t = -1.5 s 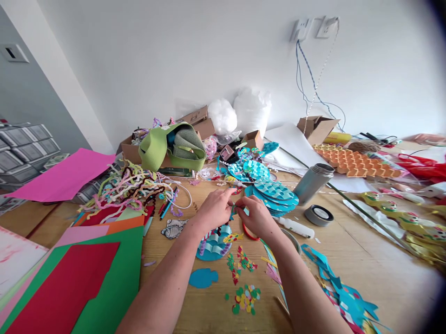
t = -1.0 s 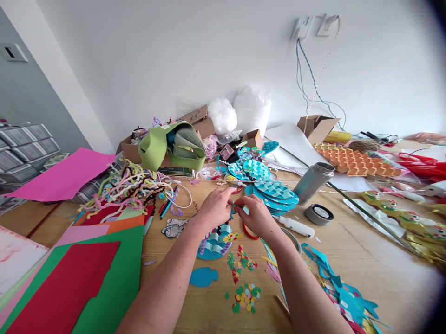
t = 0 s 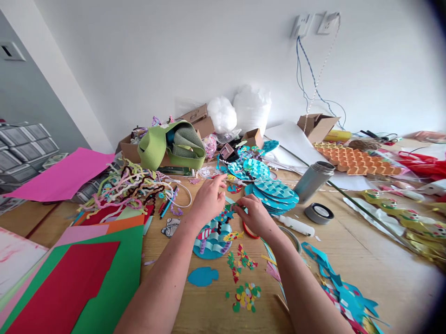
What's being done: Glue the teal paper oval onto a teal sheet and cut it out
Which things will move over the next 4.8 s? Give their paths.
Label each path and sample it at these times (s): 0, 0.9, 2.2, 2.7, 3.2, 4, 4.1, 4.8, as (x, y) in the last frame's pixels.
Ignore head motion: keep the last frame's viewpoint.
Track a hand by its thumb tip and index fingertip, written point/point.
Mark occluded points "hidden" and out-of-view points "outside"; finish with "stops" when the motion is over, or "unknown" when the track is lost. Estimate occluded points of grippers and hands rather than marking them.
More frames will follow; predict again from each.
left hand: (220, 193)/(229, 176) (221, 191)/(228, 177) (226, 200)/(233, 186) (225, 205)/(234, 190) (224, 204)/(235, 191) (222, 203)/(233, 191) (223, 203)/(233, 191) (218, 193)/(222, 189)
right hand: (234, 207)/(236, 212) (232, 208)/(231, 207) (232, 205)/(232, 211) (233, 204)/(233, 210) (232, 204)/(233, 210) (234, 205)/(230, 202) (234, 205)/(230, 200) (241, 196)/(238, 192)

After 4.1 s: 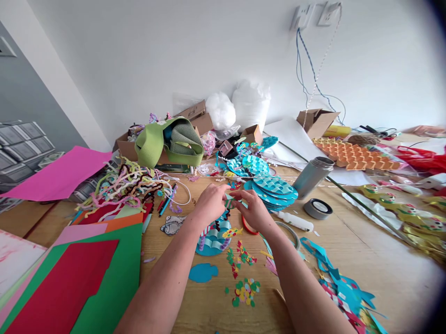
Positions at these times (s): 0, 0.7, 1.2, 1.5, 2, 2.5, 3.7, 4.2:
teal paper fish with red and pink stripes: hidden hidden outside outside outside outside (197, 279) (217, 259)
left hand: (222, 200)/(231, 188) (217, 190)/(220, 186) (214, 209)/(216, 208) (210, 209)/(215, 210) (210, 196)/(206, 199) outside (175, 317)/(181, 261) (199, 282)/(206, 232)
right hand: (233, 202)/(229, 197) (240, 193)/(237, 188) (232, 202)/(232, 207) (236, 198)/(235, 204) (234, 204)/(232, 203) (245, 248)/(239, 237) (278, 245)/(263, 238) (226, 264)/(227, 271)

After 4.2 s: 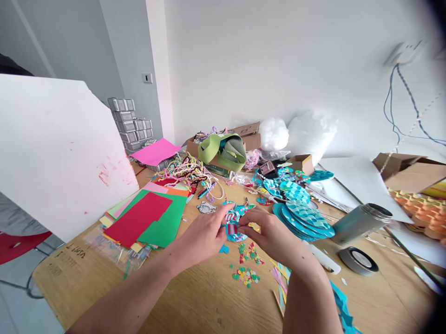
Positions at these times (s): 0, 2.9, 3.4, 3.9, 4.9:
teal paper fish with colored dots on one side: (224, 249) (211, 249) (201, 246) (199, 242) (208, 237)
teal paper fish with red and pink stripes: (234, 229) hidden (277, 192) (271, 193) (269, 191)
left hand: (221, 229)/(234, 206) (207, 239)/(216, 238) (198, 236)/(203, 241) (196, 233)/(200, 238) (205, 253)/(206, 243)

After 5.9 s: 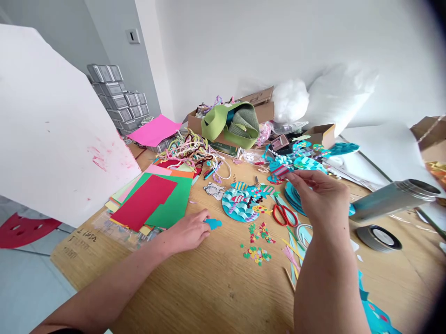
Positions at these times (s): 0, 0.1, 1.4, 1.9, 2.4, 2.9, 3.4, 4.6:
teal paper fish with red and pink stripes: (281, 172) (282, 171) (272, 172) (275, 174) (274, 176) (268, 176) (266, 180) (258, 181)
left hand: (209, 232)/(207, 237) (208, 233)/(207, 237) (256, 181)/(256, 182) (257, 184)/(260, 184) (257, 185)/(260, 184) (254, 181)/(257, 182) (256, 183)/(257, 184) (252, 179)/(254, 181)
right hand: (289, 174)/(289, 176) (290, 174)/(289, 175) (279, 172)/(277, 175) (281, 173)/(278, 176) (282, 174)/(277, 174) (277, 175)/(273, 174) (273, 177)/(270, 178) (267, 179)/(264, 179)

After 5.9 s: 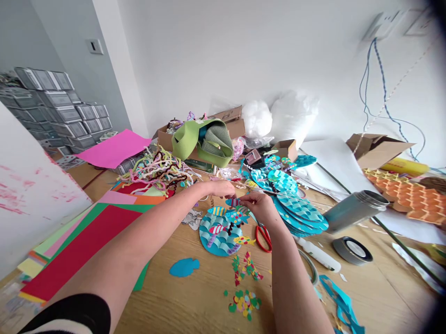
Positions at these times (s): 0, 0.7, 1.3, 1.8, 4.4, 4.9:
left hand: (232, 196)/(234, 203) (235, 206)/(235, 204) (236, 205)/(233, 203) (237, 207)/(233, 203) (177, 282)/(178, 246) (176, 281)/(179, 247)
right hand: (241, 201)/(238, 201) (242, 201)/(238, 201) (245, 197)/(241, 199) (254, 191)/(252, 196) (264, 254)/(247, 239) unknown

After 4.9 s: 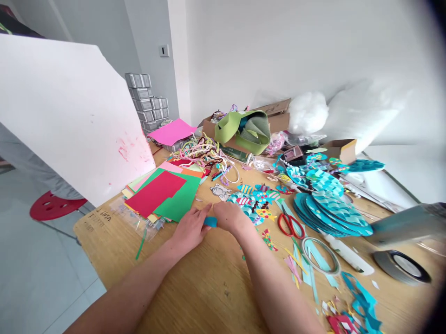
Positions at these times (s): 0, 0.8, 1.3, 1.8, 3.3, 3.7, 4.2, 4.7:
teal paper fish with colored dots on one side: (210, 222) (212, 221) (206, 206) (203, 199) (260, 166) (254, 169) (248, 175) (245, 181)
left hand: (207, 226)/(212, 206) (206, 225)/(211, 208) (196, 206)/(198, 198) (196, 194)/(196, 205) (237, 169)/(239, 167) (238, 172)/(239, 172) (237, 179)/(241, 174) (240, 185)/(244, 172)

